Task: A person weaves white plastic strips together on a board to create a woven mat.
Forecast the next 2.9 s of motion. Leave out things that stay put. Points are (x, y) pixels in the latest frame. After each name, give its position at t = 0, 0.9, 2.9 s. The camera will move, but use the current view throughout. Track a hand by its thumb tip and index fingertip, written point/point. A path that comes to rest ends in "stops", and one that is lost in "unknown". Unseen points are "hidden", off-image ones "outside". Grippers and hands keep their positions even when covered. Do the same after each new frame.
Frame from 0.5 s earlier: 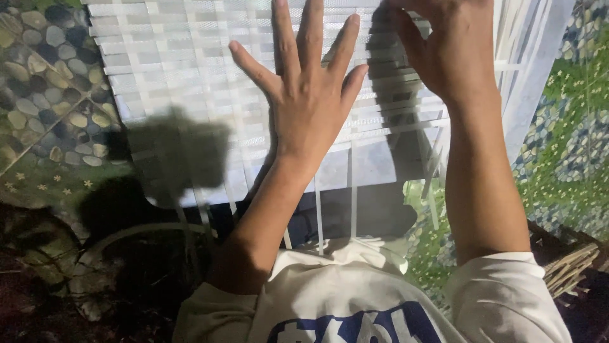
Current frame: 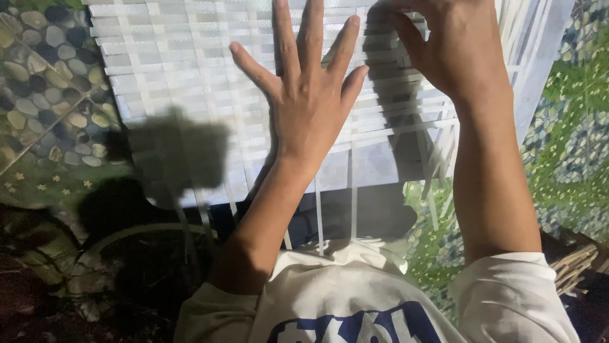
right hand: (396, 20)/outside (399, 20)/(403, 6) (402, 9)/(406, 8)

